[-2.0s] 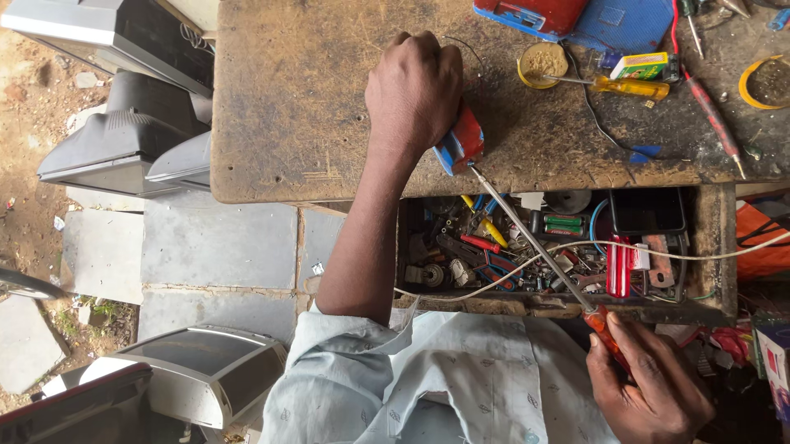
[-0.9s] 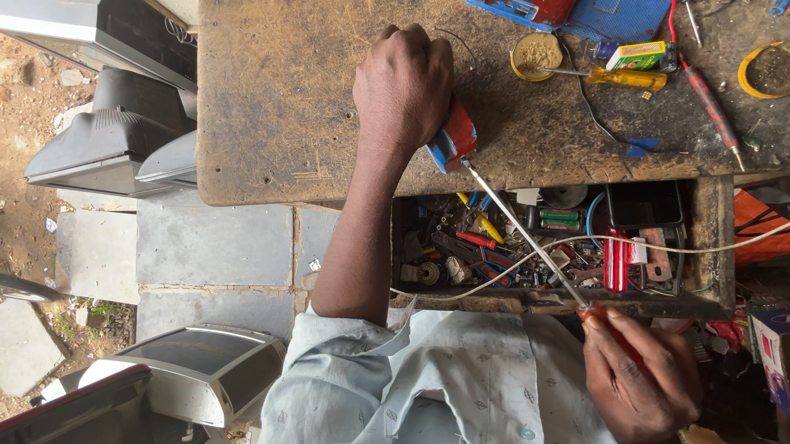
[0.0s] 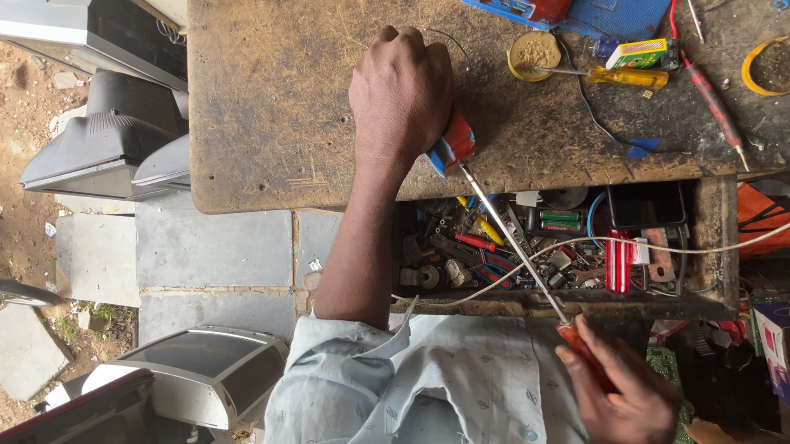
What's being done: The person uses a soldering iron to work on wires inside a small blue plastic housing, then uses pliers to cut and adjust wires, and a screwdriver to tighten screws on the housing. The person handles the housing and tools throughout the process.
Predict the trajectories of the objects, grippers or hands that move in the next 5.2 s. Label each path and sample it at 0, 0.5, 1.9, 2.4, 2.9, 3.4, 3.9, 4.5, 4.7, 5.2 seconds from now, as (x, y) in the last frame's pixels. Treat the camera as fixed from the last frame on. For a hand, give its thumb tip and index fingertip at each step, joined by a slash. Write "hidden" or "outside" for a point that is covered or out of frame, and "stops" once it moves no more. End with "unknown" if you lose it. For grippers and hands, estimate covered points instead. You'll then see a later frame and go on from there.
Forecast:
long screwdriver with red-orange handle: (541, 284) (543, 284) (547, 297) (541, 294) (554, 287) (552, 277) (543, 286) (535, 287) (534, 262) (531, 261)
small red and blue plastic housing: (449, 137) (450, 137) (449, 134) (449, 130) (454, 133) (447, 128) (445, 129) (445, 129) (443, 121) (443, 122)
left hand: (433, 51)/(419, 77) (434, 56)/(420, 79) (433, 50)/(422, 73) (443, 56)/(427, 66) (434, 46)/(424, 70) (428, 39)/(417, 61) (430, 43)/(419, 61) (430, 37)/(420, 57) (425, 33)/(414, 54) (422, 33)/(414, 58)
right hand: (568, 350)/(580, 321) (573, 351)/(594, 319) (590, 347)/(582, 319) (587, 353)/(580, 323) (581, 341)/(594, 305) (576, 339)/(588, 305) (581, 339)/(579, 308) (588, 342)/(547, 337) (547, 339)/(565, 301) (554, 332)/(560, 302)

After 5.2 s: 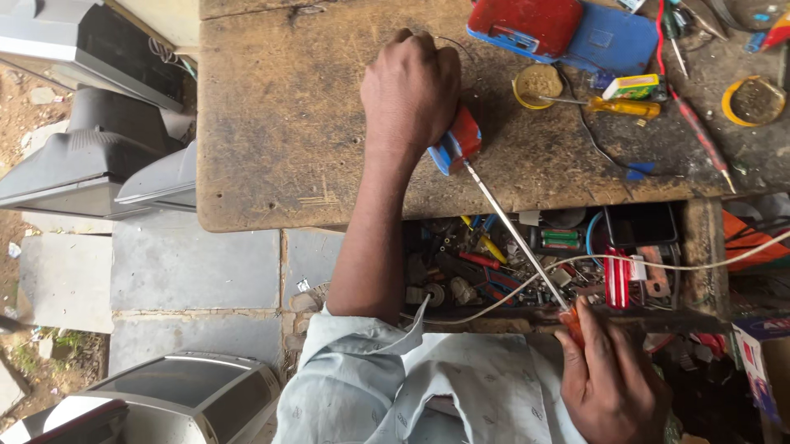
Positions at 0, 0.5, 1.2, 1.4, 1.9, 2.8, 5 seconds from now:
long screwdriver with red-orange handle: (541, 271) (526, 275) (521, 274) (531, 269) (533, 266) (531, 268) (487, 264)
left hand: (438, 53)/(427, 76) (437, 50)/(427, 70) (434, 51)/(423, 72) (433, 51)/(422, 72) (434, 48)/(424, 70) (429, 49)/(422, 72) (454, 98)/(446, 87)
right hand: (566, 339)/(569, 310) (557, 341)/(545, 311) (541, 357)/(542, 314) (541, 336)/(558, 299) (549, 337)/(559, 299) (553, 343)/(549, 313) (516, 268)/(494, 243)

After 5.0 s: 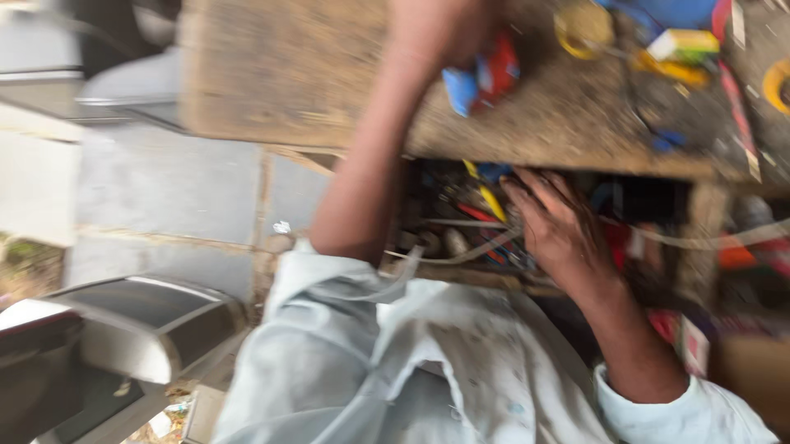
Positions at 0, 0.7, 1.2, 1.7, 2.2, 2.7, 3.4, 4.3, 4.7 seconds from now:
blue-handled cutting pliers: (497, 174) (583, 173) (533, 113) (524, 104) (525, 88) stops
small red and blue plastic housing: (480, 72) (510, 42) (492, 29) (494, 36) (504, 27) (504, 34) stops
left hand: (490, 15)/(482, 1) outside outside outside outside outside outside outside outside
right hand: (528, 212)/(511, 182) (578, 183)/(562, 154) (515, 126)/(547, 82) (508, 117)/(548, 65) (511, 103)/(535, 88) (511, 103)/(525, 100) (510, 100)/(530, 124) (522, 114)/(540, 68) (506, 109)/(544, 66)

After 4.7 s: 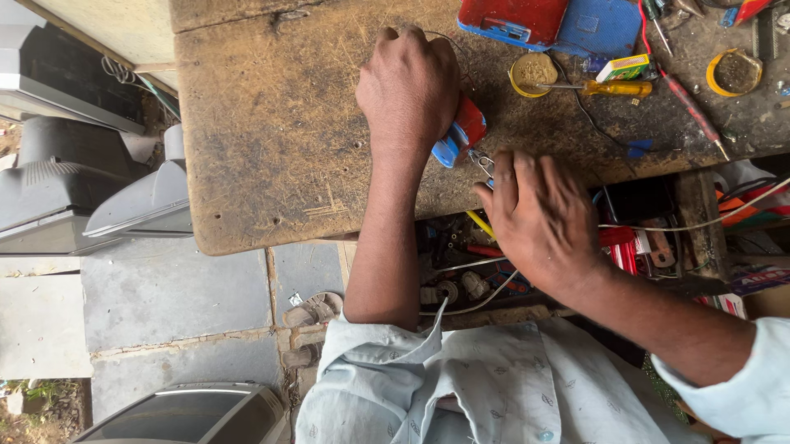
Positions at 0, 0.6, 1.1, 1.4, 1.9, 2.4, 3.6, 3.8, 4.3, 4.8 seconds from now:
blue-handled cutting pliers: (489, 176) (502, 186) (483, 169) (482, 172) (494, 181) (484, 156) (505, 182) (480, 155) (473, 158) (498, 187)
right hand: (481, 193)/(504, 156) (486, 179)/(496, 181) (482, 179)/(495, 194) (478, 179)/(493, 179) (495, 149)/(471, 178) (493, 174)/(496, 148) (477, 171)/(482, 182) (475, 169)/(486, 169) (474, 168)/(488, 151) (468, 171)/(469, 189)

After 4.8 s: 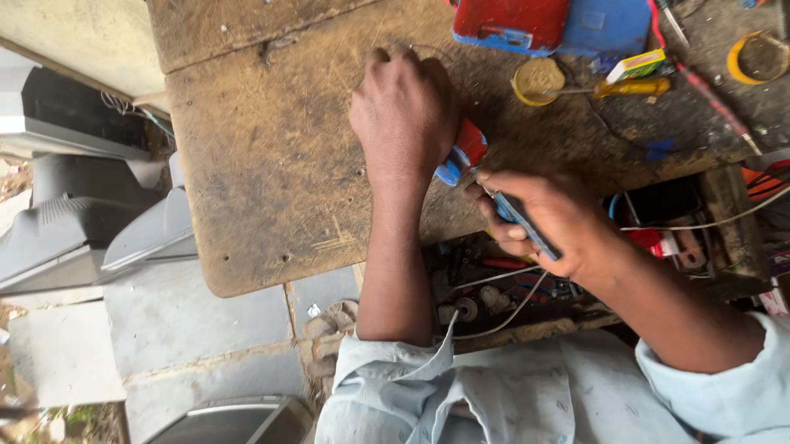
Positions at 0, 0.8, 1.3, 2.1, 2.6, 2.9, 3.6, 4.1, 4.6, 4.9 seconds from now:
blue-handled cutting pliers: (509, 208) (475, 179) (500, 208) (501, 199) (502, 202) (553, 228) (501, 205) (482, 166) (503, 201) (474, 176)
small red and blue plastic housing: (460, 148) (456, 150) (454, 146) (449, 145) (438, 141) (433, 137) (435, 134) (436, 139) (449, 147) (449, 144)
left hand: (424, 67)/(409, 84) (421, 66)/(407, 86) (416, 64)/(402, 78) (414, 65)/(397, 75) (402, 57)/(391, 81) (398, 54)/(389, 78) (400, 54)/(393, 77) (401, 58)/(393, 76) (414, 66)/(404, 86) (416, 62)/(406, 80)
right hand: (475, 194)/(477, 212) (472, 191)/(488, 185) (477, 174)/(483, 201) (474, 172)/(469, 187) (474, 196)/(475, 206) (524, 234)/(526, 193) (484, 215)/(498, 180) (475, 199)/(492, 157) (479, 190)/(477, 207) (472, 195)/(481, 179)

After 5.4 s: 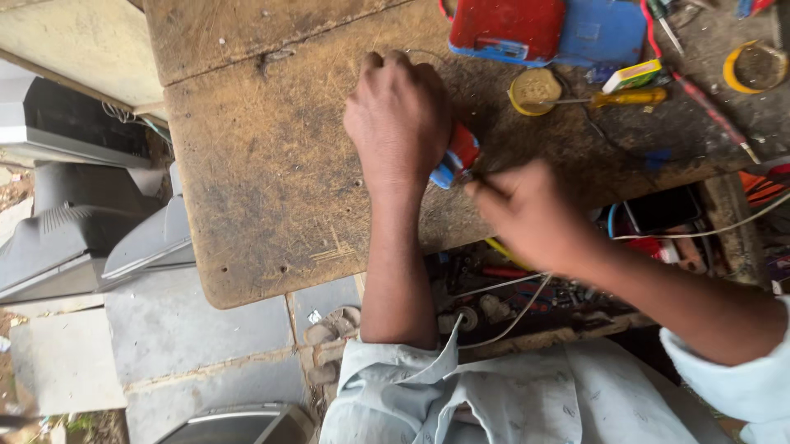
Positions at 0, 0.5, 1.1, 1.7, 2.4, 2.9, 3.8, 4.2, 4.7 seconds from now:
blue-handled cutting pliers: (476, 181) (486, 171) (487, 181) (486, 193) (477, 175) (485, 190) (496, 180) (475, 171) (493, 210)
small red and blue plastic housing: (456, 150) (453, 142) (447, 134) (455, 138) (452, 142) (452, 132) (447, 135) (450, 138) (451, 144)
left hand: (417, 63)/(405, 78) (417, 56)/(405, 77) (408, 51)/(398, 74) (421, 54)/(407, 74) (419, 57)/(406, 75) (415, 54)/(403, 66) (408, 48)/(400, 75) (413, 49)/(401, 76) (419, 59)/(406, 78)
right hand: (476, 188)/(484, 198) (472, 188)/(493, 200) (488, 203)/(498, 169) (484, 189)/(490, 205) (496, 198)/(495, 174) (477, 181)/(484, 198) (489, 212)/(495, 176) (495, 195)/(505, 178) (478, 182)/(480, 207)

